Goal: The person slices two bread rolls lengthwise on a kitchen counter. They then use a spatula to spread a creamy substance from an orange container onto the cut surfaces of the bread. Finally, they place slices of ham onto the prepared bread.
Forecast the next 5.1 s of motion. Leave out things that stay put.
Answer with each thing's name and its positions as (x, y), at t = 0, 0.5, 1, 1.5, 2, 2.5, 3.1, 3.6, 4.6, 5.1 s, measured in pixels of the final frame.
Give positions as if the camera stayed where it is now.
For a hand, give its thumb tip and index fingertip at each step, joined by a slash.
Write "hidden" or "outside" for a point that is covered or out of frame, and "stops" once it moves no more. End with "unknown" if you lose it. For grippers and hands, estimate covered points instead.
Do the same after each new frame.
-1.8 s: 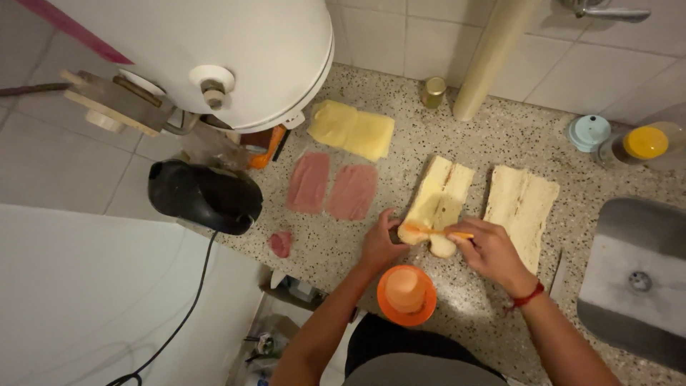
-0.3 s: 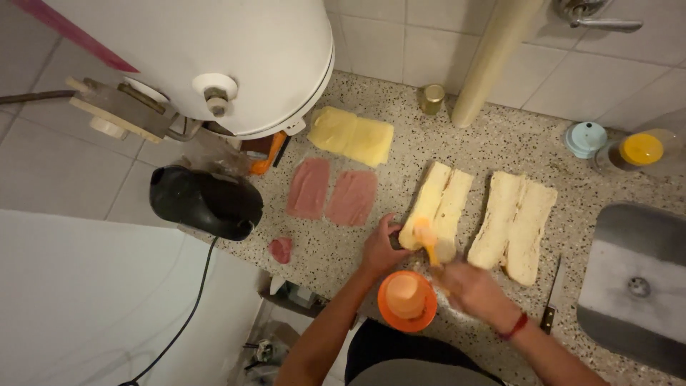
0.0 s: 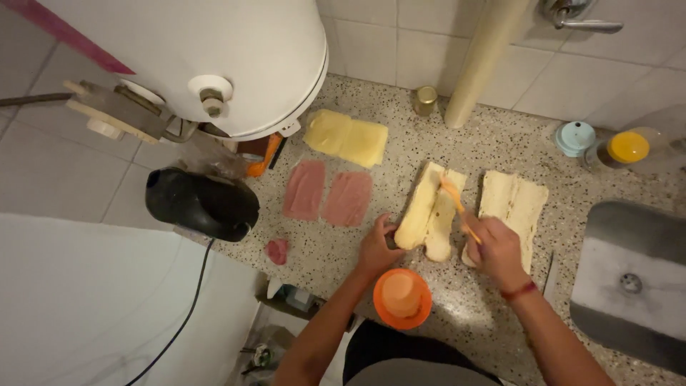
orange spatula: (459, 206) (482, 258) (433, 289) (499, 255) (476, 194) (440, 214) (445, 205) (439, 204) (443, 200) (460, 187)
orange plastic container: (402, 298) (402, 298) (405, 297) (421, 269) (412, 303) stops
left hand: (409, 252)/(389, 214) (409, 255)/(387, 216) (409, 313)/(377, 258) (421, 298)/(389, 239) (415, 318)/(390, 265) (400, 264)/(388, 219) (410, 250)/(392, 207) stops
right hand: (472, 229)/(464, 217) (502, 267)/(497, 262) (437, 283)/(431, 283) (547, 248)/(540, 265) (492, 201)/(484, 198) (446, 244)/(447, 233) (454, 235)/(453, 227) (445, 228)/(439, 215) (452, 223)/(447, 210) (475, 196)/(474, 201)

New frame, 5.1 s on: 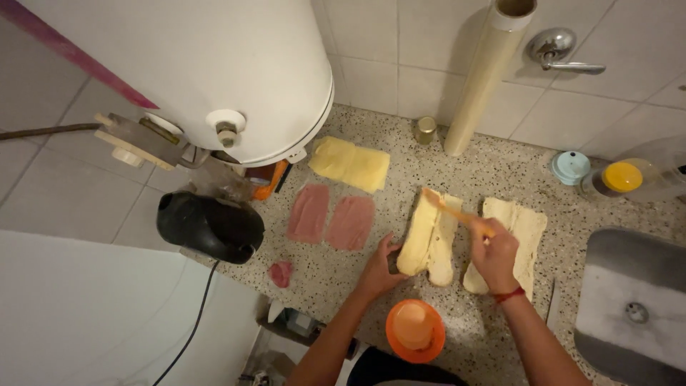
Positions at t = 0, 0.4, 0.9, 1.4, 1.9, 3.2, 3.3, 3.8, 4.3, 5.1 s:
orange spatula: (459, 214) (478, 199) (483, 196) (467, 217) (430, 284) (439, 281) (441, 289) (468, 342) (489, 287) (449, 283)
orange plastic container: (415, 330) (415, 330) (415, 330) (415, 330) (415, 330) (415, 330) (415, 330) (415, 333) (433, 300) (417, 331)
left hand: (411, 277)/(391, 234) (410, 277)/(391, 233) (411, 276)/(390, 234) (409, 277)/(393, 233) (411, 274)/(391, 232) (408, 277)/(389, 232) (409, 276)/(390, 231) (411, 319)/(410, 297) (438, 333)/(412, 269) (414, 347)/(402, 290)
right hand: (474, 224)/(474, 228) (502, 198)/(494, 214) (506, 185)/(502, 201) (468, 229)/(473, 237) (448, 309)/(440, 292) (463, 304)/(441, 303) (465, 314)/(448, 317) (490, 339)/(479, 336) (528, 275)/(516, 288) (467, 312)/(455, 297)

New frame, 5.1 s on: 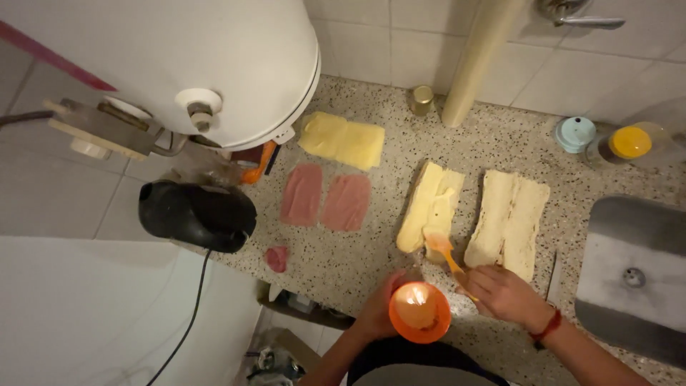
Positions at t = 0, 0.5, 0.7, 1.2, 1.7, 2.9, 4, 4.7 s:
orange spatula: (451, 262) (449, 262) (463, 264) (473, 244) (471, 247) (484, 247) (476, 225) (530, 288)
orange plastic container: (419, 312) (440, 324) stops
left hand: (417, 330)/(402, 271) (395, 299)/(408, 274) (392, 269)/(391, 254) (399, 257)/(392, 227) (400, 256)/(392, 220) (399, 254)/(388, 219) (403, 253)/(390, 218) (418, 326)/(412, 277)
right hand: (470, 291)/(457, 276) (475, 283)/(455, 276) (485, 277)/(475, 276) (497, 232)/(498, 253) (477, 247)/(479, 250) (504, 240)/(500, 249) (494, 212)/(493, 233) (574, 283)/(557, 316)

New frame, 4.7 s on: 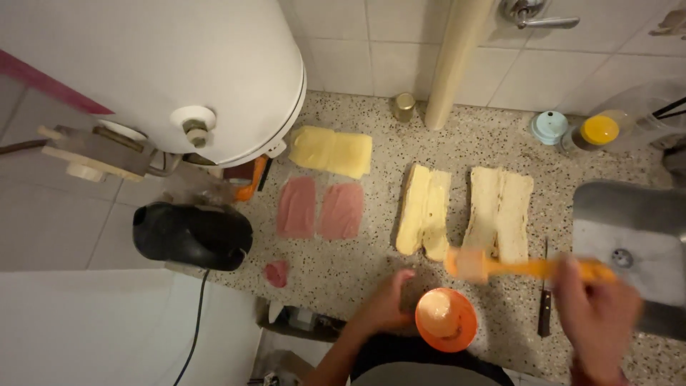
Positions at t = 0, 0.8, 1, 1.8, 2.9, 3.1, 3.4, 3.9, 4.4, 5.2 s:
orange spatula: (527, 268) (518, 271) (519, 231) (462, 194) (455, 264) (465, 252) (457, 208) (486, 275) (530, 293) (547, 248)
orange plastic container: (446, 320) (441, 292) (443, 288) (440, 308) (441, 308) (441, 308) (440, 308) (445, 314) (493, 292) (492, 316)
left hand: (424, 321)/(413, 274) (441, 323)/(415, 259) (442, 320)/(416, 256) (443, 323)/(422, 271) (448, 331)/(421, 270) (447, 335)/(420, 271) (445, 334)/(419, 271) (450, 340)/(425, 278) (491, 319)/(471, 263) (498, 334)/(491, 294)
right hand: (567, 258)/(556, 292) (564, 253)/(558, 264) (562, 219)/(561, 227) (475, 218)/(468, 203) (471, 288)/(459, 274) (481, 265)/(471, 261) (472, 233)/(461, 216) (508, 298)/(500, 288) (547, 293)/(538, 290) (580, 239)/(566, 263)

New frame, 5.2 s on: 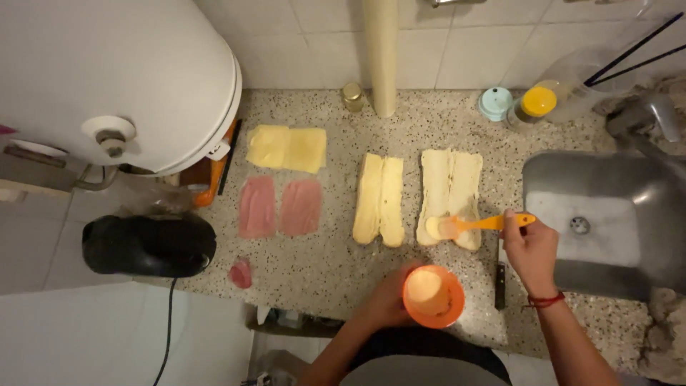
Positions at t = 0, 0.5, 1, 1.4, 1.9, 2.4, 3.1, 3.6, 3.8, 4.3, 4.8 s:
orange spatula: (482, 224) (475, 223) (469, 264) (492, 222) (486, 212) (536, 288) (512, 250) (455, 219) (441, 254) (443, 270) (471, 230)
orange plastic container: (433, 296) (435, 294) (435, 294) (435, 294) (435, 294) (435, 294) (447, 260) (426, 292) (405, 298) (391, 303) (389, 303)
left hand: (434, 313)/(431, 274) (431, 253)/(414, 222) (433, 248)/(415, 213) (426, 246)/(415, 221) (424, 248)/(414, 220) (394, 296)/(404, 268) (444, 298)/(415, 234) (423, 320)/(407, 255) (404, 323)/(387, 265) (393, 328)/(366, 272) (393, 325)/(364, 271)
right hand: (510, 212)/(502, 237) (491, 224)/(486, 233) (511, 285)/(476, 273) (515, 218)/(509, 232) (509, 206)/(501, 220) (577, 293)/(564, 316) (559, 240)/(556, 251) (476, 247)/(467, 233) (459, 280)/(446, 273) (454, 302)/(448, 290) (498, 219)/(489, 244)

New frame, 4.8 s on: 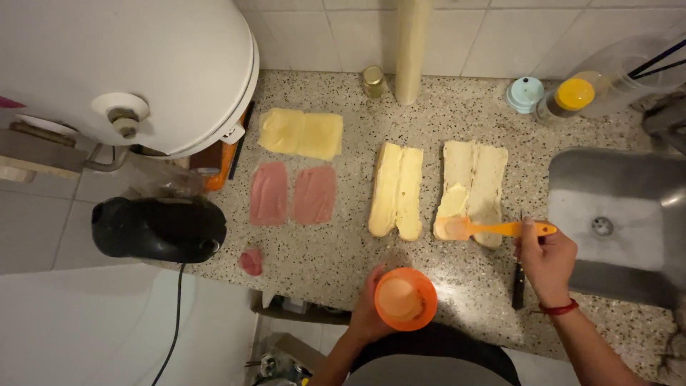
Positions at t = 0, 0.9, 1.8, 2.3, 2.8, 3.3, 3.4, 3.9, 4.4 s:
orange spatula: (497, 228) (500, 236) (483, 179) (530, 238) (508, 224) (526, 167) (507, 168) (477, 179) (474, 226)
orange plastic container: (405, 299) (405, 299) (413, 296) (426, 277) (453, 237) (428, 237) (423, 242) (420, 258) (420, 264)
left hand: (410, 323)/(379, 265) (411, 325)/(378, 265) (418, 326)/(384, 261) (429, 310)/(388, 245) (455, 276)/(410, 204) (436, 269)/(387, 210) (436, 275)/(383, 215) (426, 290)/(378, 231) (428, 297)/(377, 236)
right hand: (529, 218)/(517, 244) (532, 230)/(517, 252) (500, 200)/(496, 196) (559, 254)/(564, 254) (546, 207)/(537, 226) (558, 161)/(544, 179) (529, 176)/(519, 182) (498, 208)/(483, 194) (485, 262)/(481, 250)

